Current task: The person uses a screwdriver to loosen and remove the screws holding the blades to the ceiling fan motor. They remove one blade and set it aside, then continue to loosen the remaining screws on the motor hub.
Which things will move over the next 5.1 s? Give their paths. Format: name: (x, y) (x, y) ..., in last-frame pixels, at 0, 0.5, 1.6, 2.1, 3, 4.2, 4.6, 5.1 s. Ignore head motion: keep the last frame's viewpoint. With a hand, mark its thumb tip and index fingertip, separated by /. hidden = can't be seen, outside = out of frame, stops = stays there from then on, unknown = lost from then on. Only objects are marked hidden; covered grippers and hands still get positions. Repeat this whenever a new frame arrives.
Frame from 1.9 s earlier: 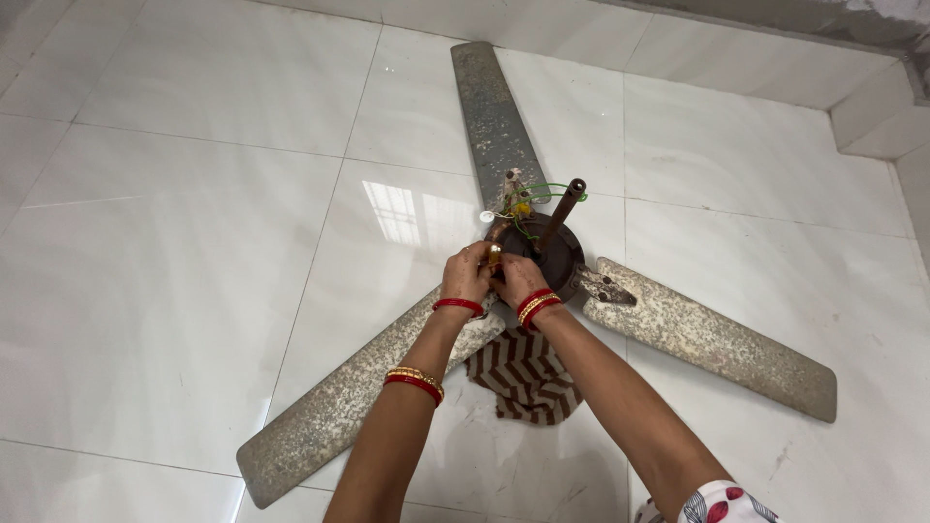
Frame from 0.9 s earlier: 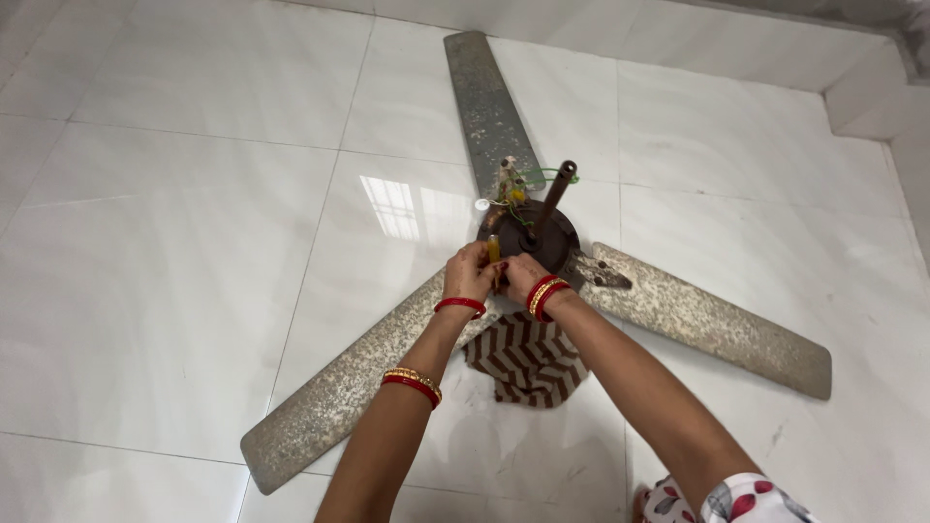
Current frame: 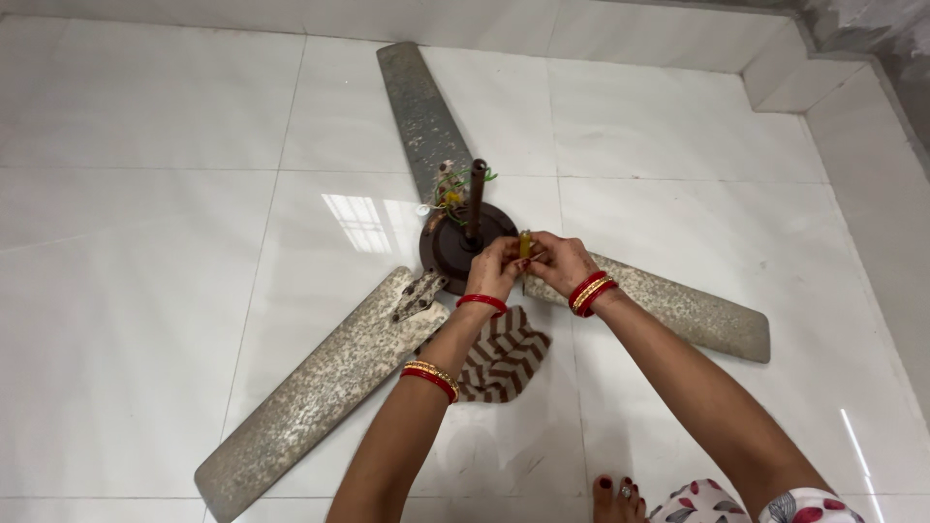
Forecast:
left hand: (514, 262)/(518, 243) (493, 257)/(506, 237) (490, 292)/(479, 246) (495, 289)/(483, 244) (502, 270)/(510, 245) (511, 262)/(515, 236) (511, 259)/(511, 221) (514, 259)/(517, 216)
right hand: (531, 266)/(527, 240) (524, 251)/(518, 208) (515, 254)/(507, 215) (515, 251)/(512, 206) (517, 250)/(510, 226) (523, 249)/(512, 230) (519, 251)/(512, 239) (519, 244)/(506, 234)

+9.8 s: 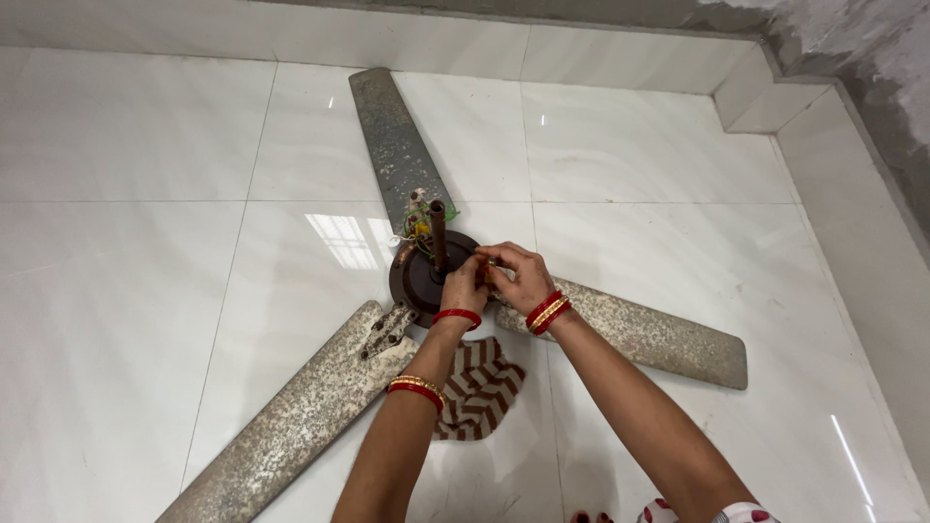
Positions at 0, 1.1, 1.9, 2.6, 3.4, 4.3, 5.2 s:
yellow-handled screwdriver: (490, 267) (483, 286) (481, 292) (473, 305) (507, 259) stops
left hand: (484, 284)/(485, 258) (475, 303)/(472, 290) (475, 309)/(472, 297) (463, 321)/(469, 301) (483, 276)/(490, 254) (474, 294)/(480, 257) (476, 291)/(484, 256)
right hand: (488, 267)/(475, 249) (499, 299)/(494, 283) (501, 290)/(500, 287) (489, 313)/(486, 293) (514, 248)/(512, 228) (515, 251)/(518, 231) (518, 249)/(521, 230)

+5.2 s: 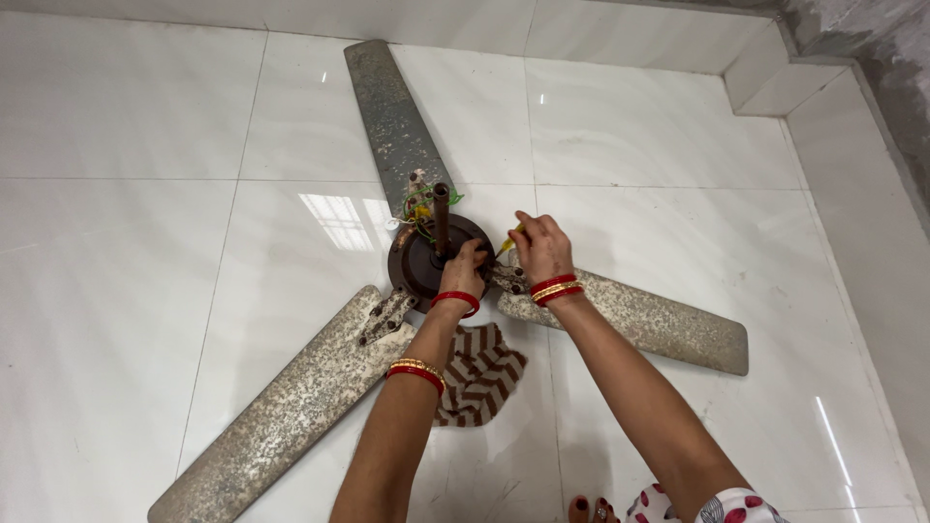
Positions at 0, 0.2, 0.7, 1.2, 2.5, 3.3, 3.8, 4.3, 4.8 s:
left hand: (470, 275)/(479, 240) (475, 268)/(481, 237) (484, 250)/(487, 223) (485, 251)/(496, 224) (484, 250)/(493, 231) (486, 246)/(493, 235) (486, 247)/(492, 235) (487, 246)/(492, 232) (488, 248)/(491, 225)
right hand: (513, 232)/(517, 213) (499, 238)/(497, 219) (491, 242)/(492, 227) (504, 235)/(514, 225) (493, 244)/(487, 229) (505, 243)/(490, 226) (504, 242)/(489, 226) (500, 243)/(485, 227) (496, 239)/(490, 229)

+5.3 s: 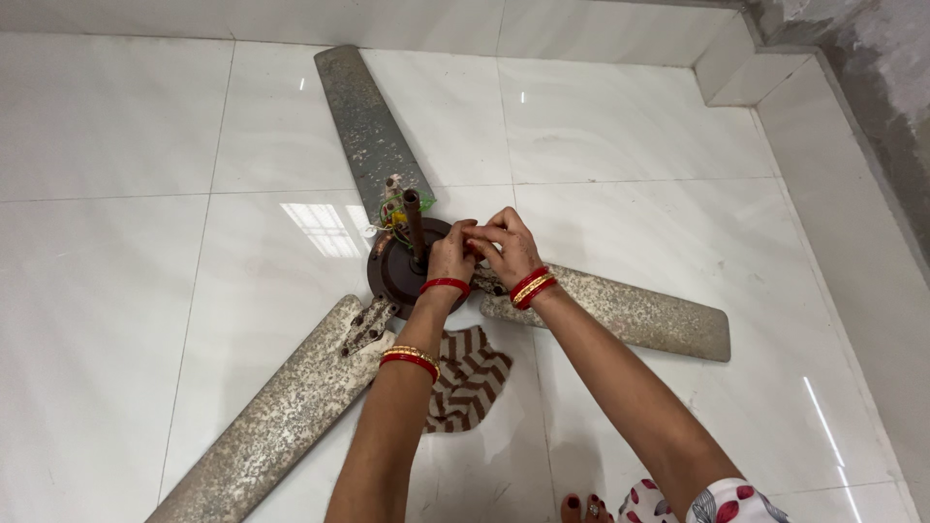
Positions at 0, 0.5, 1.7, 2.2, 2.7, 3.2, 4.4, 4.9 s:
right hand: (473, 244)/(465, 231) (476, 240)/(475, 225) (475, 238)/(461, 210) (469, 242)/(464, 217) (476, 239)/(473, 222) (475, 237)/(471, 224) stops

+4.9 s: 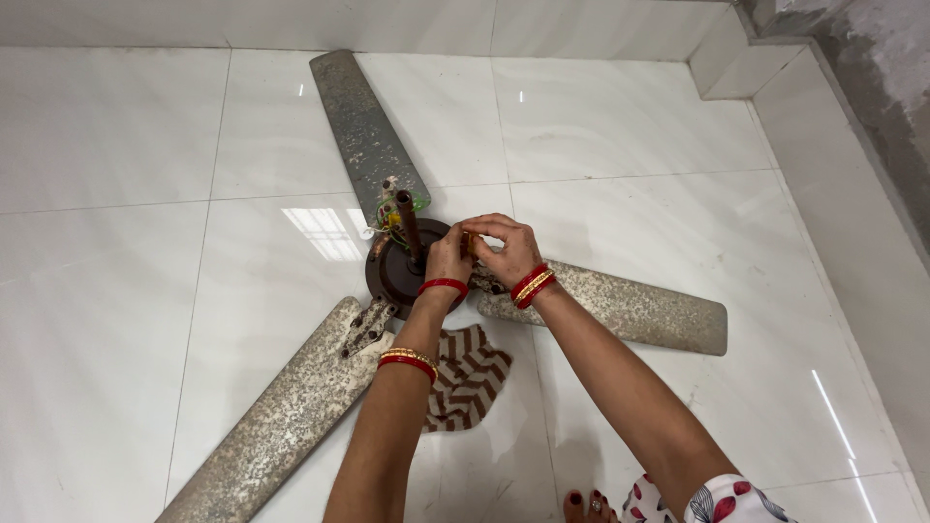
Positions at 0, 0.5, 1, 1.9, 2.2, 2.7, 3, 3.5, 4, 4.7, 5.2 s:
yellow-handled screwdriver: (471, 240) (475, 239) (474, 240) (472, 237) (471, 239) (453, 241) (454, 255) (445, 271) (425, 297) (305, 260) (136, 289)
speckled metal fan blade: (272, 423) (272, 423) (272, 423) (272, 423) (272, 423) (272, 423) (272, 423) (272, 423) (272, 423) (225, 381) (124, 253)
left hand: (470, 247)/(467, 225) (469, 247)/(471, 220) (470, 250)/(469, 230) (467, 249)/(467, 228) (468, 248)/(469, 229) (456, 251)/(460, 229) (455, 264)/(458, 242) (453, 284)/(449, 265) (420, 326)/(417, 311) (338, 269)/(303, 277) (145, 262)/(158, 251)
right hand: (474, 238)/(462, 227) (466, 242)/(467, 228) (470, 239)/(464, 224) (470, 240)/(463, 220) (477, 237)/(461, 219) (484, 262)/(478, 247) (481, 270)/(477, 257) (466, 285)/(468, 274) (444, 341)/(443, 329) (358, 282)/(356, 286) (302, 248)/(289, 242)

